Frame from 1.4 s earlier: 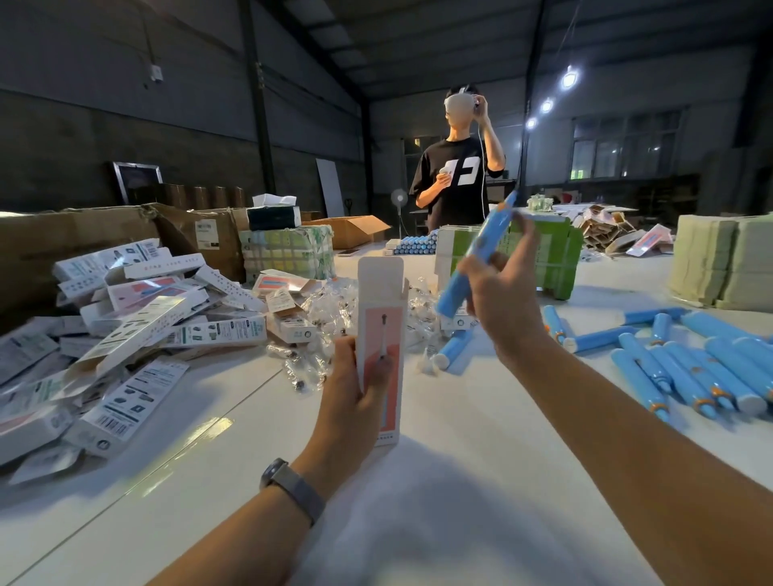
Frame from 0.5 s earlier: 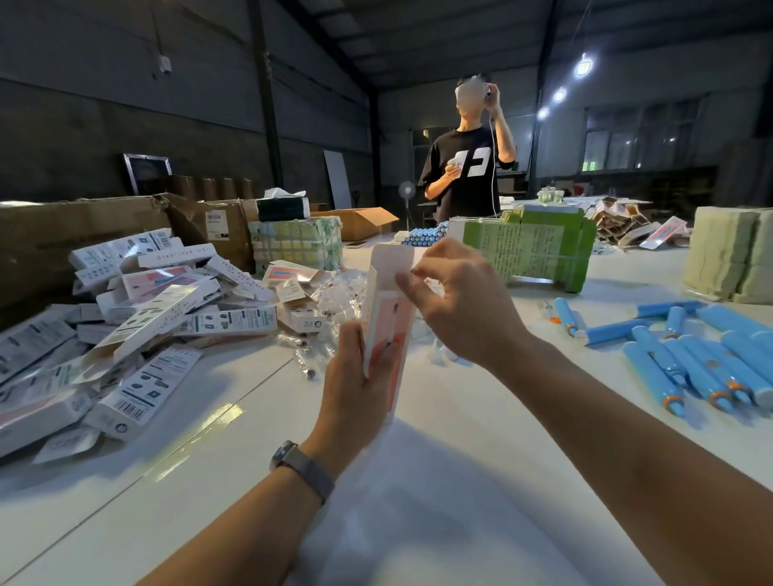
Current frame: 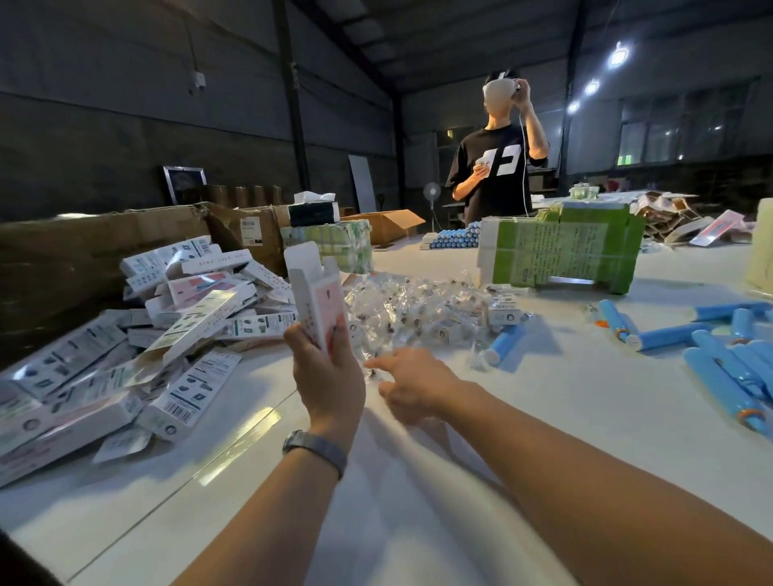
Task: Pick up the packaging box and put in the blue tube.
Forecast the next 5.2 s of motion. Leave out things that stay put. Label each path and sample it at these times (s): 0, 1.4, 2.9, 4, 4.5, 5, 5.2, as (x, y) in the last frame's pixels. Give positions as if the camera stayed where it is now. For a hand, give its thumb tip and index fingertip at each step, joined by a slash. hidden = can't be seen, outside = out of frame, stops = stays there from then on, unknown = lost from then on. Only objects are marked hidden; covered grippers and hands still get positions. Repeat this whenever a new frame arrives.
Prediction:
white and pink toothbrush box: (321, 312) (416, 328) (429, 355) (437, 369) stops
left hand: (336, 315)/(314, 324) (422, 347)/(401, 340) (436, 346)/(420, 337) (411, 321)/(417, 290) (410, 321)/(417, 289) (412, 324)/(421, 299) (415, 324)/(426, 299)
right hand: (381, 383)/(366, 364) (480, 238)/(465, 222) (444, 297)/(427, 250) (436, 309)/(449, 273) (442, 307)/(444, 297) (445, 308)/(444, 298) (446, 292)/(446, 299)

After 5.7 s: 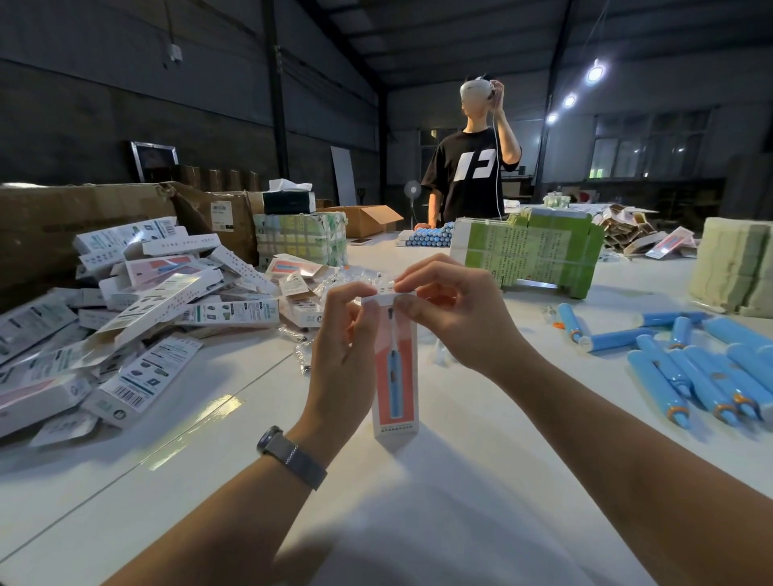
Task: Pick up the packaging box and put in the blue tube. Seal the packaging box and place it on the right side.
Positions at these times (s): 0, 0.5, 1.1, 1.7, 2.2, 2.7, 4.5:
left hand: (371, 300)/(376, 299) (374, 305)/(381, 292) (376, 310)/(380, 274) (376, 310)/(386, 289) (372, 307)/(381, 294) (375, 311)/(384, 297) unknown
right hand: (398, 299)/(394, 292) (401, 291)/(396, 289) (400, 285)/(399, 285) (409, 292)/(410, 299) (400, 302)/(394, 295) (399, 294)/(396, 289) unknown

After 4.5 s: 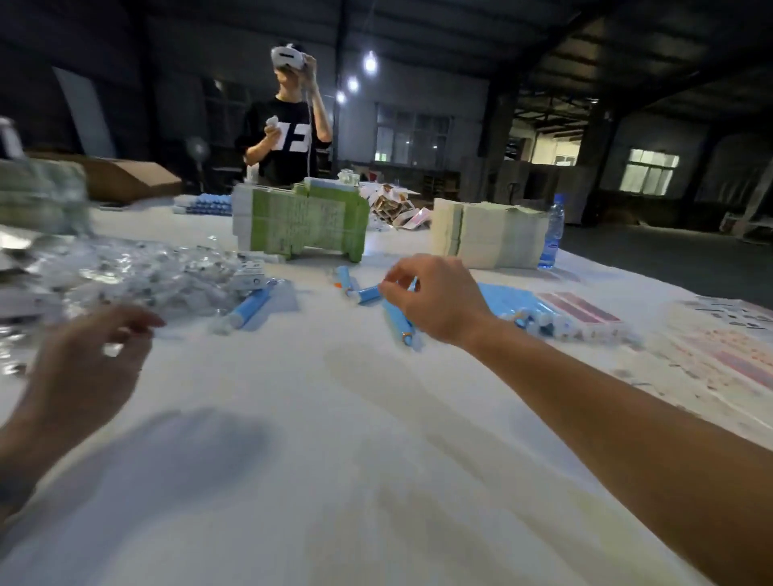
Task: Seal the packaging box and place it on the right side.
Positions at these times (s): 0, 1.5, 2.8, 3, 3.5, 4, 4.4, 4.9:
white and pink toothbrush box: hidden outside (172, 315) (187, 315) (209, 318) (216, 302) (223, 303) (216, 314)
blue tube: (399, 321) (399, 321) (388, 317) (386, 316) (337, 267) (319, 187) (287, 216) (255, 232)

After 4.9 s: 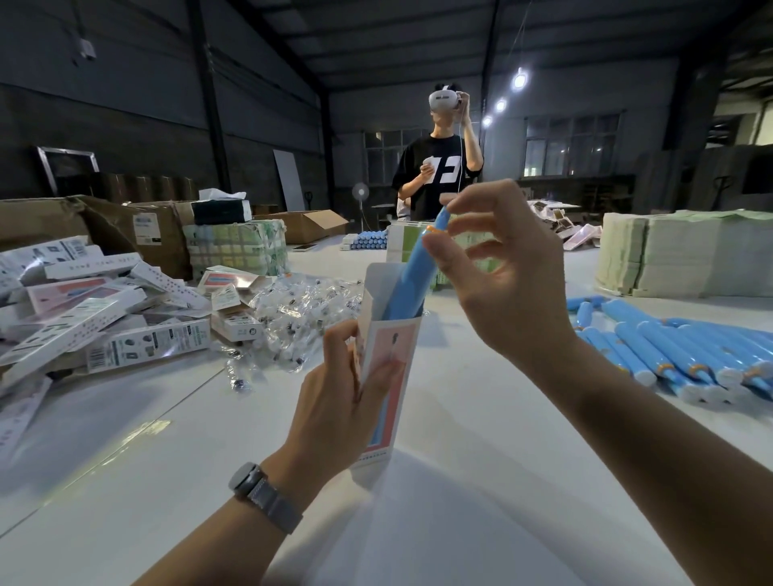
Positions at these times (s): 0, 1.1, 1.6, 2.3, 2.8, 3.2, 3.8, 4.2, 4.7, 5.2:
white and pink toothbrush box: (384, 387) (261, 322) (334, 349) (351, 345) (350, 348) (337, 354) (341, 366) (346, 373) stops
brush head in clear wrapper: hidden hidden (370, 234) (365, 270) (365, 265) hidden hidden hidden hidden hidden
left hand: (394, 359)/(364, 336) (274, 325)/(243, 324) (339, 326)/(306, 326) (361, 341)/(329, 328) (362, 344)/(328, 327) (347, 333)/(312, 324) (346, 337)/(311, 297) (346, 330)/(322, 299) (346, 335)/(327, 305) (342, 330)/(313, 298)
right hand: (430, 227)/(449, 207) (301, 360)/(291, 361) (394, 200)/(405, 174) (368, 231)/(363, 228) (376, 227)/(371, 228) (348, 279)/(349, 282) (349, 306)/(356, 274) (351, 310)/(350, 275) (347, 317)/(345, 301) (346, 316)/(341, 283)

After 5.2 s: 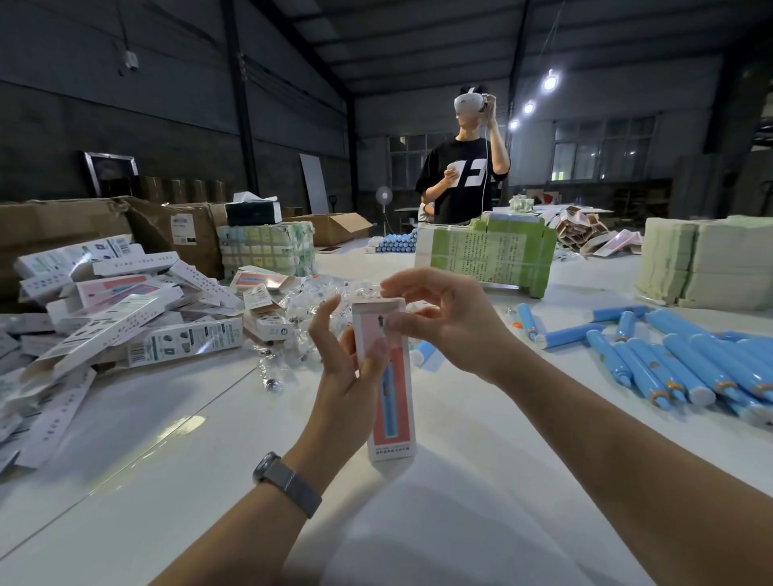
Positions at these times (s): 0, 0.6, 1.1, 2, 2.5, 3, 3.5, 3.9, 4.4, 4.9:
left hand: (381, 333)/(353, 300) (386, 337)/(375, 308) (361, 318)/(367, 315) (370, 328)/(370, 294) (373, 327)/(382, 305) (379, 328)/(374, 298) (374, 328)/(371, 307) (372, 320)/(370, 313) (367, 322)/(362, 304) (375, 325)/(366, 293)
right hand: (385, 320)/(382, 285) (386, 312)/(383, 303) (377, 313)/(376, 309) (381, 302)/(384, 300) (387, 302)/(391, 307) (373, 304)/(366, 303) (382, 322)/(374, 309) (387, 317)/(382, 306) (376, 311)/(363, 297) (386, 299)/(367, 302)

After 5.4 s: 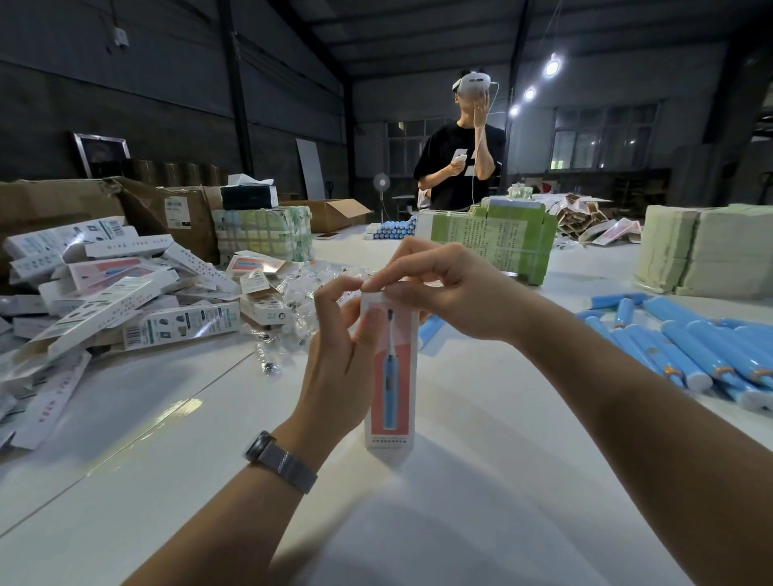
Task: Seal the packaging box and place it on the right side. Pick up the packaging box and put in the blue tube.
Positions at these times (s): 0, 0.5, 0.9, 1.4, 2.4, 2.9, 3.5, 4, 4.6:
white and pink toothbrush box: (390, 371) (392, 368) (411, 362) hidden hidden hidden hidden hidden hidden
white and pink toothbrush box: (180, 324) (180, 324) (180, 324) (180, 324) (180, 324) (180, 324) (150, 328) (245, 308) (443, 321)
left hand: (374, 304)/(365, 288) (375, 307)/(361, 295) (385, 340)/(390, 286) unknown
right hand: (386, 286)/(366, 291) (379, 286)/(376, 288) (395, 298)/(410, 279) unknown

